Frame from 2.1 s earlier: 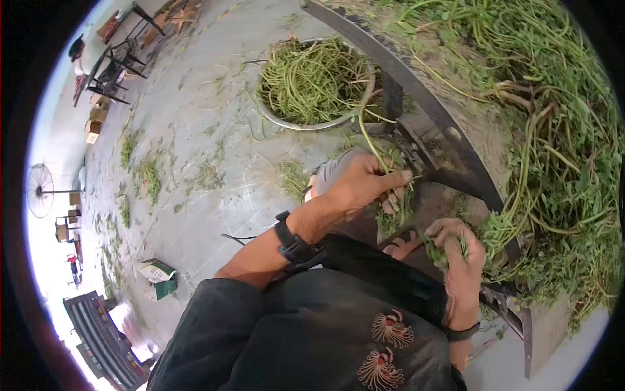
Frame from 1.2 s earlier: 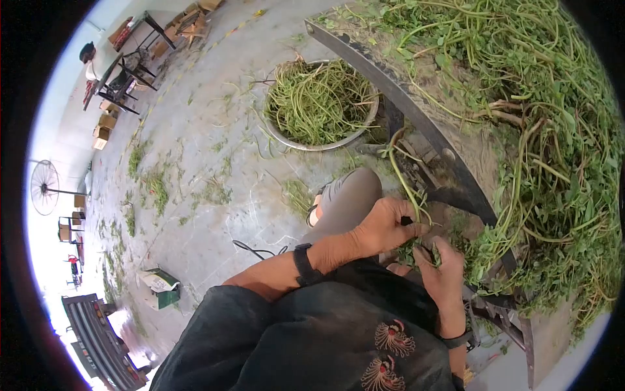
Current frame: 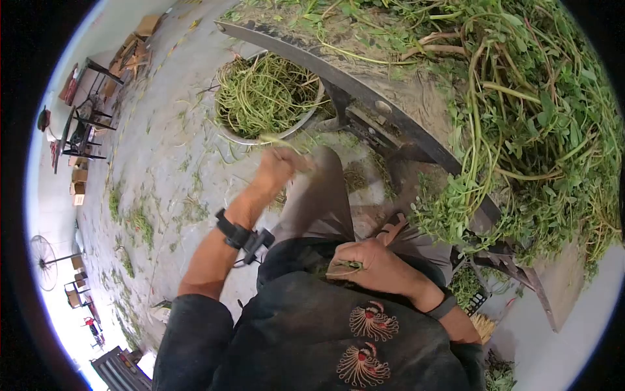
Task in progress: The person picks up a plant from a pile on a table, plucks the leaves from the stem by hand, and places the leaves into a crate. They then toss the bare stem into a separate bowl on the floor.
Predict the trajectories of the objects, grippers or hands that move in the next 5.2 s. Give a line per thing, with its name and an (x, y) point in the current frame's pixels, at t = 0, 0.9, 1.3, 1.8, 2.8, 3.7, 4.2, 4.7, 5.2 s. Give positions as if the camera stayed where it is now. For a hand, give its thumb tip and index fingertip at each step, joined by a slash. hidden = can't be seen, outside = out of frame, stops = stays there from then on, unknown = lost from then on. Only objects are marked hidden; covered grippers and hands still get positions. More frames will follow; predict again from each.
handful of plucked green leaves: (344, 266) (420, 264) (434, 273) (430, 277) (433, 273) (431, 269) stops
left hand: (306, 153)/(304, 164) (292, 141)/(295, 146) (289, 156)/(293, 162) (293, 175)/(298, 180) (301, 178)/(307, 181) (291, 185)/(296, 187) (289, 179)/(293, 185) (277, 192)/(282, 193) (250, 212)/(256, 214)
right hand: (332, 281)/(333, 273) (419, 265)/(421, 258) (438, 265)/(434, 266) (432, 269)/(428, 271) (447, 261)/(440, 263) (445, 259)/(437, 262) stops

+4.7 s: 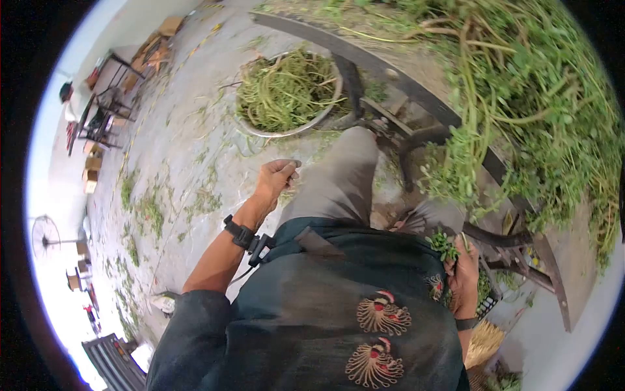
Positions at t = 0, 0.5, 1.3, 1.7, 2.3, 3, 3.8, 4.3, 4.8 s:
handful of plucked green leaves: (444, 246) (442, 245) (444, 245) (449, 253) (454, 256) (516, 209) (523, 188) (540, 183) (516, 163)
long branching leafy stem: hidden hidden hidden hidden (535, 116) (525, 143) (569, 97) (562, 94) (541, 106)
left hand: (294, 164)/(298, 167) (265, 187)/(271, 190) (279, 190)/(282, 195) (340, 132)/(341, 132) (493, 127)/(494, 108) (471, 171)/(475, 159) (541, 108)/(548, 81) (526, 106)/(533, 95) (509, 108)/(508, 109)
right hand: (459, 235)/(452, 240) (457, 231)/(451, 240) (455, 233)/(449, 236) (465, 243)/(454, 251) (473, 247)/(461, 254) (535, 177)/(523, 183) (528, 163)/(519, 162) (544, 160)/(536, 158) (513, 151)/(518, 147)

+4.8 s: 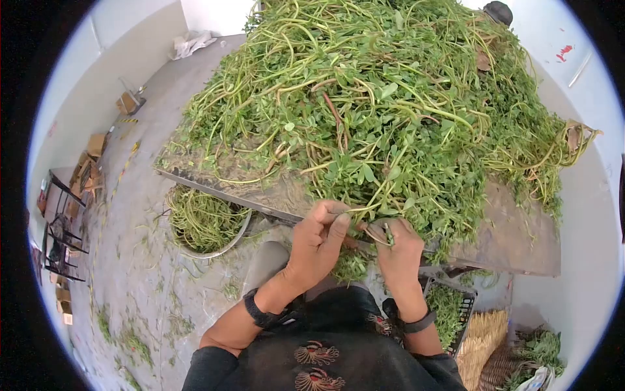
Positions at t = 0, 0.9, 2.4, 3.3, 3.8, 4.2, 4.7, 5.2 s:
handful of plucked green leaves: (384, 238) (387, 268) hidden hidden hidden hidden hidden hidden
long branching leafy stem: (381, 191) (365, 211) stops
left hand: (347, 216)/(351, 213) (372, 266)/(375, 263) (213, 222)/(206, 209) (318, 279)/(328, 265) (258, 300)/(260, 290) (281, 316)/(283, 311) (266, 324)/(268, 314) outside
right hand: (377, 229)/(381, 223) (374, 265)/(378, 253) (408, 294)/(407, 288) (359, 295)/(358, 281) (349, 297)/(349, 286) (349, 292)/(354, 286) (312, 292)/(292, 311) (219, 238)/(218, 249)

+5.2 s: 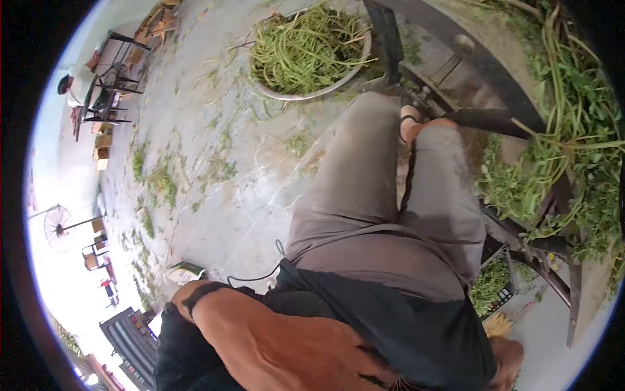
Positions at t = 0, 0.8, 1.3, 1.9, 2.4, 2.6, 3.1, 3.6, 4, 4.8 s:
long branching leafy stem: (576, 147) (576, 147) (576, 147) (576, 147) (576, 147) (569, 147) (511, 91) (530, 111) (522, 107) (410, 62)
left hand: outside (331, 364)/(353, 355) (409, 227)/(415, 217) (524, 146)/(536, 124) (521, 120)/(535, 105) (521, 142)/(527, 127) (426, 86)/(429, 101) (449, 107)/(448, 119) (459, 60)/(478, 57) (342, 8)/(366, 20)
right hand: (360, 40)/(346, 59) (465, 322)/(462, 314) (441, 282)/(440, 265) (491, 238)/(484, 229) (551, 197)/(541, 180) (559, 180)/(550, 162) (555, 180)/(544, 168) (550, 124)/(571, 77) (537, 116)/(516, 112) (542, 159)/(533, 148)

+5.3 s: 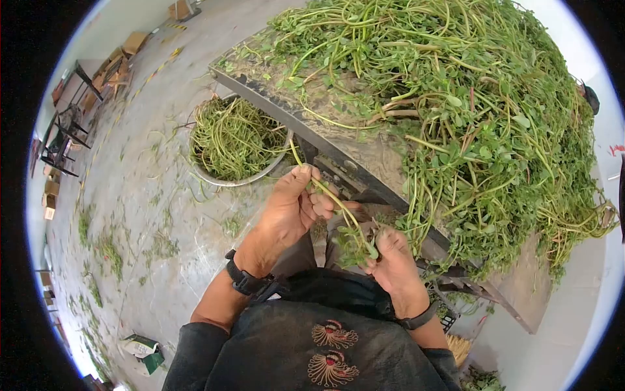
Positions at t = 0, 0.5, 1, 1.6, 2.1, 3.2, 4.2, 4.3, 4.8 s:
long branching leafy stem: (333, 198) (327, 194) (304, 197) (287, 186) (286, 181) hidden (267, 156) (272, 155) hidden
small handful of plucked leaves: (376, 246) (363, 241) (364, 247) (356, 233) (342, 238) (362, 247) (336, 270) (337, 272) (348, 261)
left hand: (304, 166)/(316, 177) (333, 195)/(346, 200) (308, 198)/(317, 201) (287, 181)/(301, 188) (299, 191)/(312, 201) (300, 138)/(305, 127) (291, 182)/(302, 191) (252, 157)/(262, 166) (361, 35)/(363, 1)
right hand: (378, 232)/(362, 230) (349, 243)/(347, 238) (359, 242)/(355, 235) (331, 233)/(344, 218) (324, 234)/(331, 224) (348, 243)/(343, 240) (322, 270)/(325, 263) (323, 276)/(323, 268) (335, 262)/(329, 258)

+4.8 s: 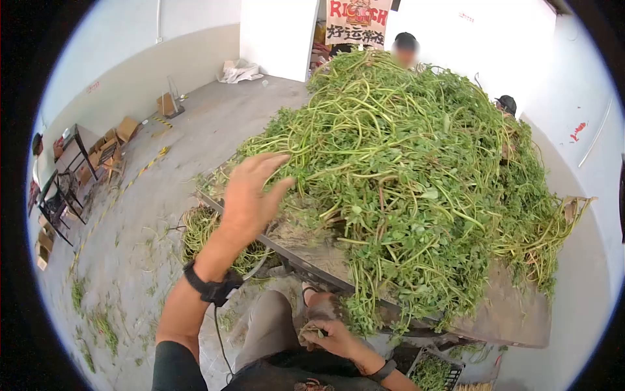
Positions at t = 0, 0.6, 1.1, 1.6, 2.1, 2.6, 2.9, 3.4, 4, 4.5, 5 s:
small handful of plucked leaves: (314, 333) (335, 338) (343, 330) (343, 326) (341, 327) (343, 327) (346, 326) (371, 304) (341, 306) (318, 336) (323, 340)
thin sparsely leaved stem: hidden hidden (381, 187) (322, 190) (365, 180) (401, 193) (354, 186) (304, 247) (325, 282) hidden hidden
left hand: (285, 182)/(282, 157) (391, 190)/(397, 173) (350, 195)/(347, 191) (322, 200)/(330, 199) (367, 193)/(359, 194) (391, 203)/(384, 187) (352, 189)/(350, 184) (322, 252)/(321, 252) (336, 286)/(335, 294) (209, 223)/(208, 226) (325, 240)/(322, 228)
right hand: (304, 334)/(300, 333) (330, 340)/(323, 338) (334, 330)/(327, 327) (333, 326)/(330, 325) (331, 326)/(327, 324) (333, 325)/(331, 319) (334, 325)/(331, 321) (363, 294)/(357, 288) (333, 300)/(328, 297) (310, 339)/(309, 340) (314, 341)/(312, 345)

